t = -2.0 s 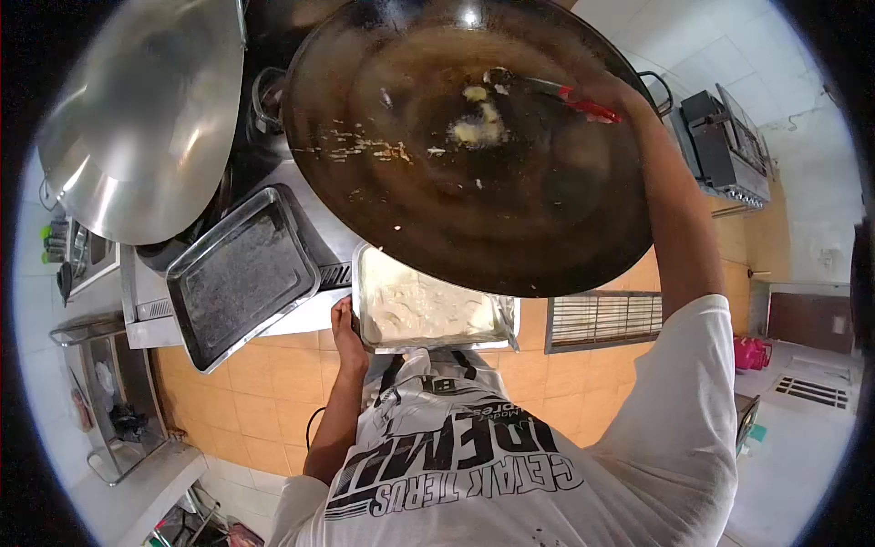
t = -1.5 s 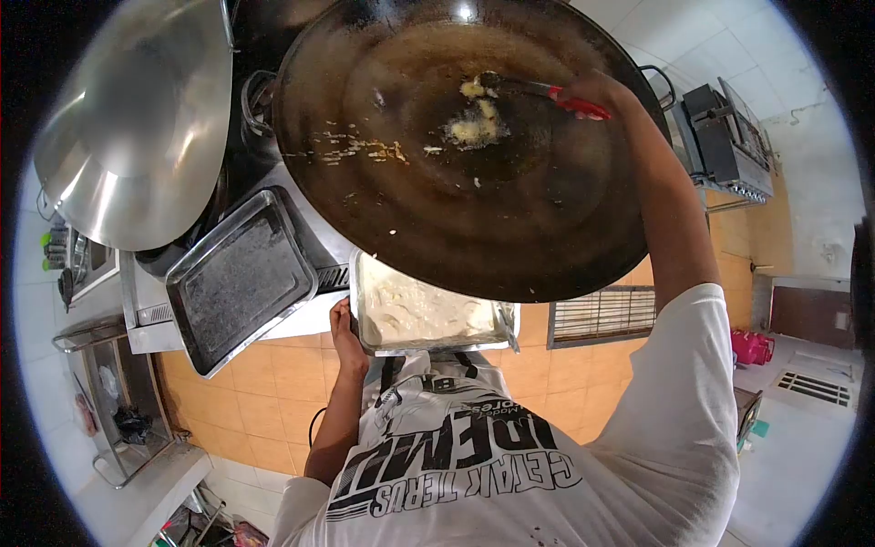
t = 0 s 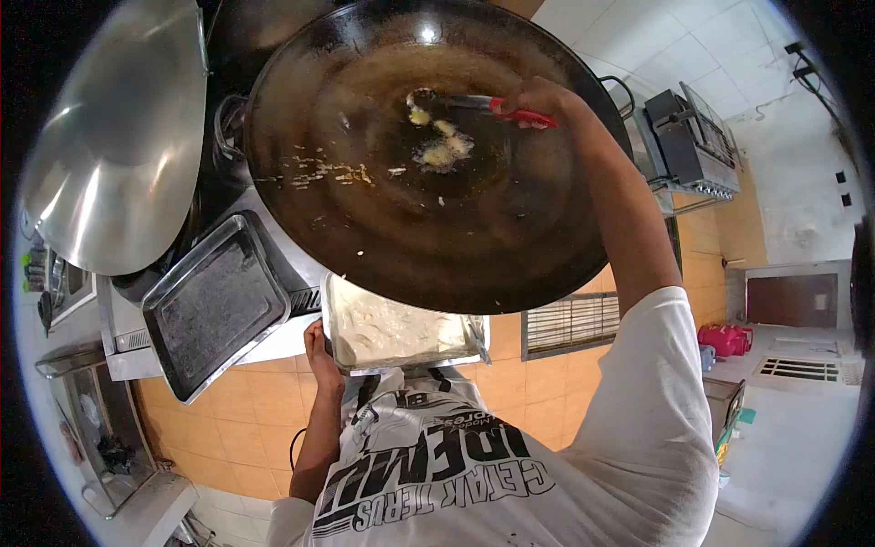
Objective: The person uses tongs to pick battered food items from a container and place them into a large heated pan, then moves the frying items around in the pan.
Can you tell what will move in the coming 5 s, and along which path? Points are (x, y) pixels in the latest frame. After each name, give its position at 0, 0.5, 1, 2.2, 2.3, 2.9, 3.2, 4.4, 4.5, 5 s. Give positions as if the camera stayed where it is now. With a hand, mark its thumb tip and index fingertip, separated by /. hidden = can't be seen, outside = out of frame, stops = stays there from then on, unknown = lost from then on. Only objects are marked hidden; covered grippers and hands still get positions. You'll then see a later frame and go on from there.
red-handled metal tongs: (483, 104) (516, 117) (513, 128) (525, 132) (531, 136) (523, 151) (524, 152) (467, 158) (467, 156) (485, 147)
small oblong battered piece: (444, 127) (444, 127) (444, 127) (444, 127) (444, 127) (444, 127) (444, 127) (410, 167) (411, 165) (417, 148)
right hand: (497, 108)/(509, 116) (530, 123)/(540, 126) (526, 133)/(540, 143) (543, 136)/(552, 144) (549, 141)/(558, 148) (547, 156)/(552, 162) (558, 162)/(562, 152) (504, 161)/(490, 149) (504, 160)/(491, 150) (516, 160)/(519, 141)

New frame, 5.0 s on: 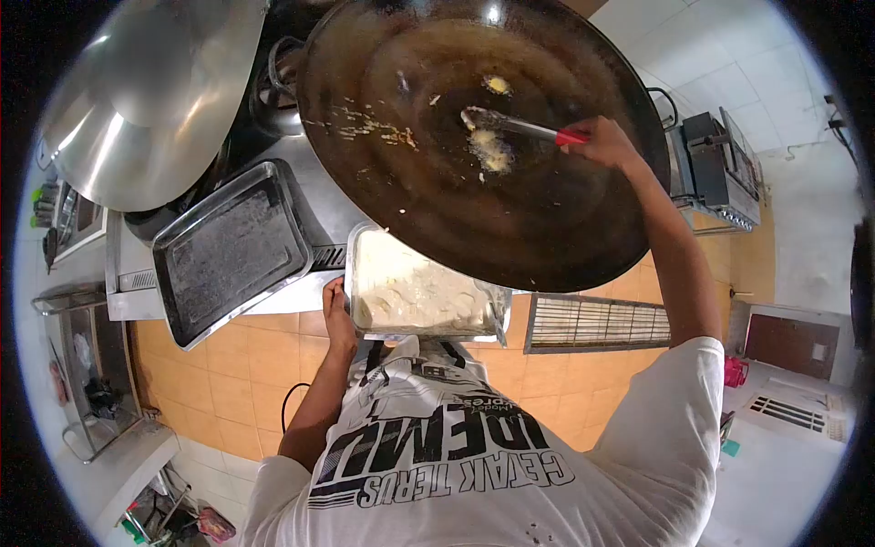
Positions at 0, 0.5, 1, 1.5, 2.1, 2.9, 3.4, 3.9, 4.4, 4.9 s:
red-handled metal tongs: (536, 131) (548, 131) (580, 129) (598, 149) (565, 123) (525, 139) (530, 132) (527, 139) (521, 144) (518, 137)
small oblong battered piece: (472, 119) (489, 109) (528, 119) (504, 159) stops
pale battered piece: (483, 139) (483, 139) (483, 139) (483, 139) (483, 139) (473, 128) (467, 132) (467, 132) (466, 125) (458, 121)
right hand: (565, 148)/(569, 131) (570, 146)/(573, 152) (599, 132)/(604, 152) (619, 132)/(625, 170) (598, 144)/(620, 136) (554, 163)/(570, 146) (558, 152)/(579, 141) (562, 168)/(566, 144) (554, 171)/(559, 155) (556, 164)/(561, 149)

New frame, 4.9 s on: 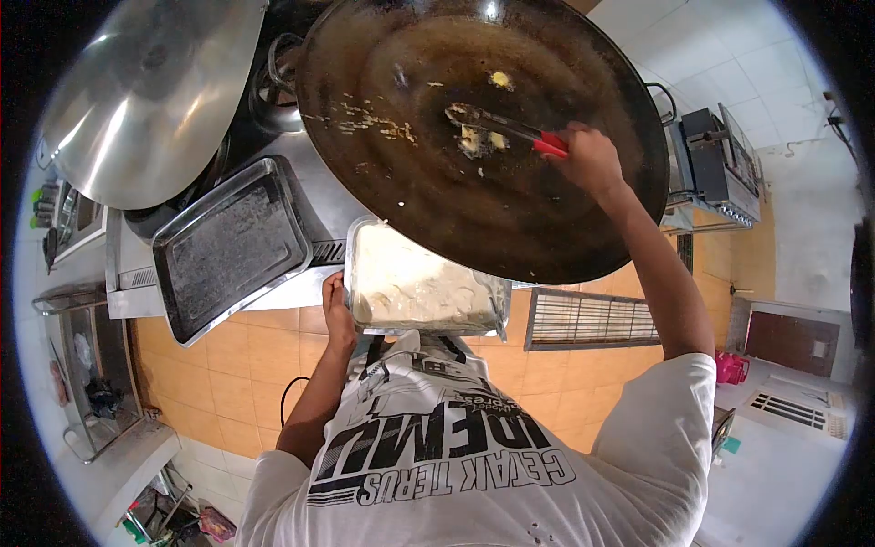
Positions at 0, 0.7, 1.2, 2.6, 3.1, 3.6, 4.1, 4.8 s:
red-handled metal tongs: (517, 131) (527, 120) (539, 123) (525, 113) (524, 120) (507, 100) (495, 102) (539, 105)
pale battered piece: (457, 115) (442, 109) (442, 109) (442, 109) (440, 99) (430, 83) (408, 90) (450, 98)
larger battered piece: (472, 142) (472, 142) (472, 142) (454, 95) (464, 103) (463, 84) stops
right hand: (554, 157)/(559, 142) (554, 143)/(568, 145) (564, 139)/(576, 152) (562, 127)/(561, 146) (546, 132)/(553, 151) (530, 108)/(533, 128) (524, 111)/(528, 131) (556, 111)/(564, 133)

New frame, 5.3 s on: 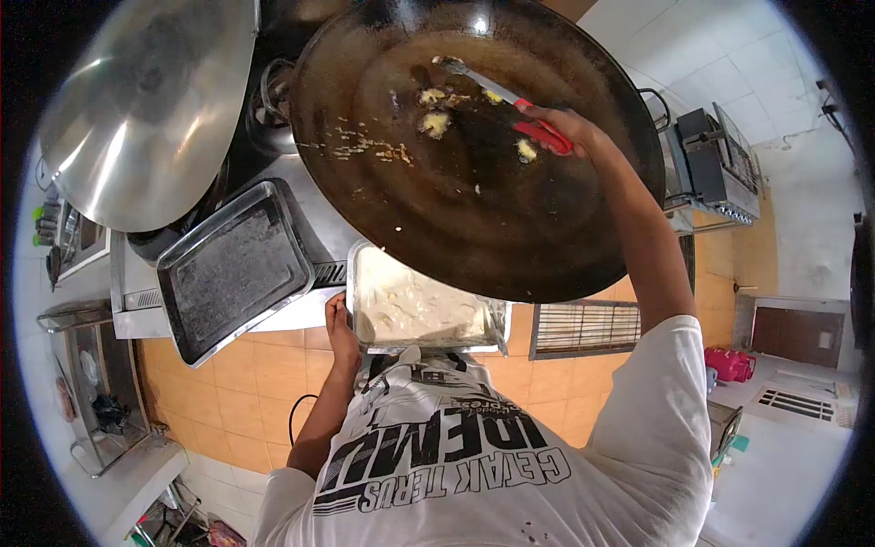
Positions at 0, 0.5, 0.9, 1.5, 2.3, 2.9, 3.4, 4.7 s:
red-handled metal tongs: (509, 107) (488, 104) (497, 115) (535, 134) (549, 106) (558, 114) (591, 174) (575, 182)
small round battered piece: (492, 96) (492, 96) (492, 96) (492, 96) (499, 99) (482, 116) stops
pale battered piece: (435, 124) (435, 124) (435, 124) (460, 120) (470, 126) stops
larger battered piece: (433, 97) (404, 103) (429, 116) (468, 140) (464, 159) stops
right hand: (524, 107)/(527, 127) (516, 107)/(520, 128) (518, 119)/(531, 144) (551, 144)/(568, 159) (562, 113)/(581, 136) (582, 137)/(603, 149) (619, 207)/(631, 190) (617, 194)/(612, 185)

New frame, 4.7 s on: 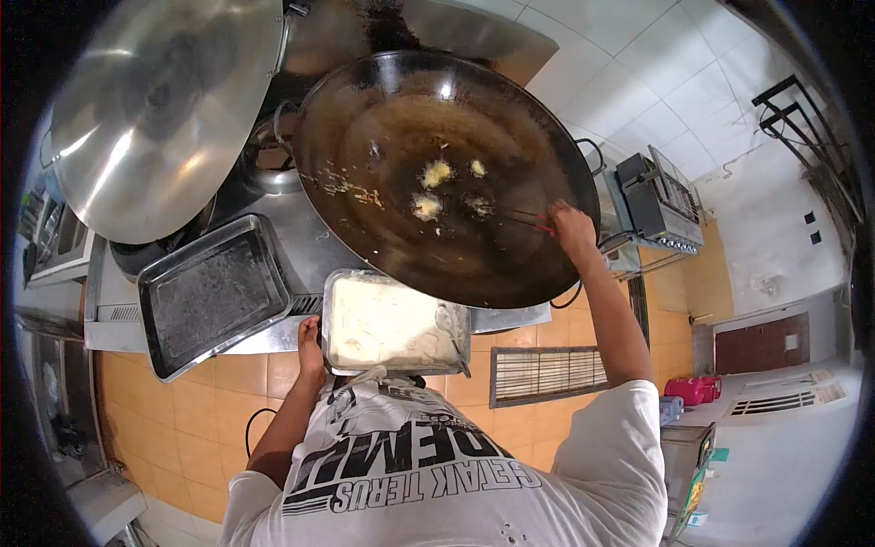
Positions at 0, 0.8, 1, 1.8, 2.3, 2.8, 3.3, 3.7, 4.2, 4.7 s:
red-handled metal tongs: (520, 217) (516, 216) (527, 210) (542, 209) (547, 213) (567, 210) (564, 221) (573, 224) (582, 211) (555, 192)
left hand: (311, 321)/(316, 318) (315, 321)/(319, 318) (315, 322)/(320, 318) (314, 320)/(321, 317) (321, 321)/(325, 318) (321, 331)/(326, 332) (331, 334)/(339, 333) (325, 331)/(335, 333) (318, 328)/(321, 324) (316, 328)/(324, 327)
right hand: (556, 224)/(551, 217) (555, 230)/(550, 218) (566, 227)/(561, 210) (576, 231)/(584, 219) (567, 232)/(575, 220) (584, 225)/(591, 209) (573, 236)/(581, 214) (586, 235)/(596, 215) (599, 230)/(610, 212) (583, 210)/(589, 192)

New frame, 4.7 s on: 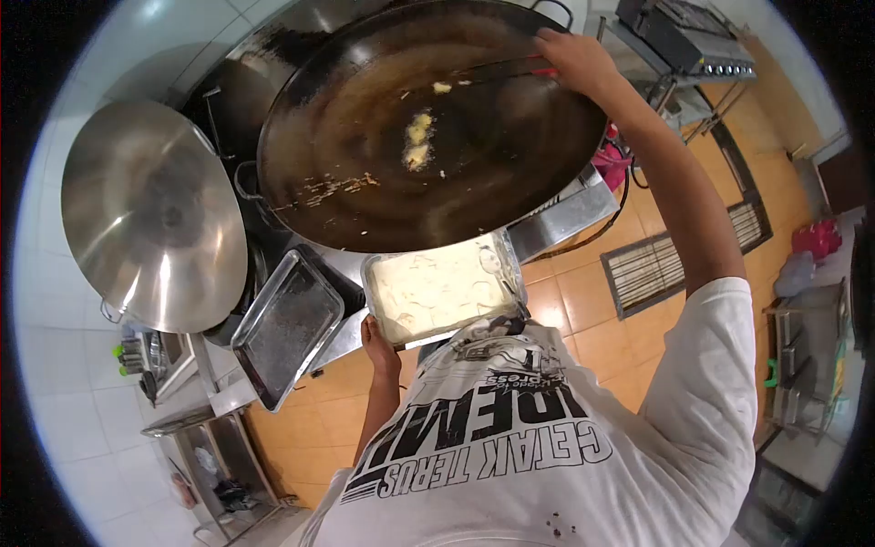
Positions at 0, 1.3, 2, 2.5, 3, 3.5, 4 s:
red-handled metal tongs: (506, 70) (438, 101) (446, 91) (442, 81) (455, 61) (439, 82) (431, 79)
small round battered piece: (422, 122) (422, 122) (378, 129) (332, 123) (332, 123) (332, 123) (329, 110)
small oblong battered piece: (442, 88) (442, 88) (442, 88) (427, 91) (410, 90) stops
right hand: (554, 69)/(542, 47) (477, 87)/(457, 79) (488, 81)/(475, 69) (486, 75)/(474, 58) (493, 63)/(486, 41) (477, 81)/(456, 63) (464, 72)/(453, 62)

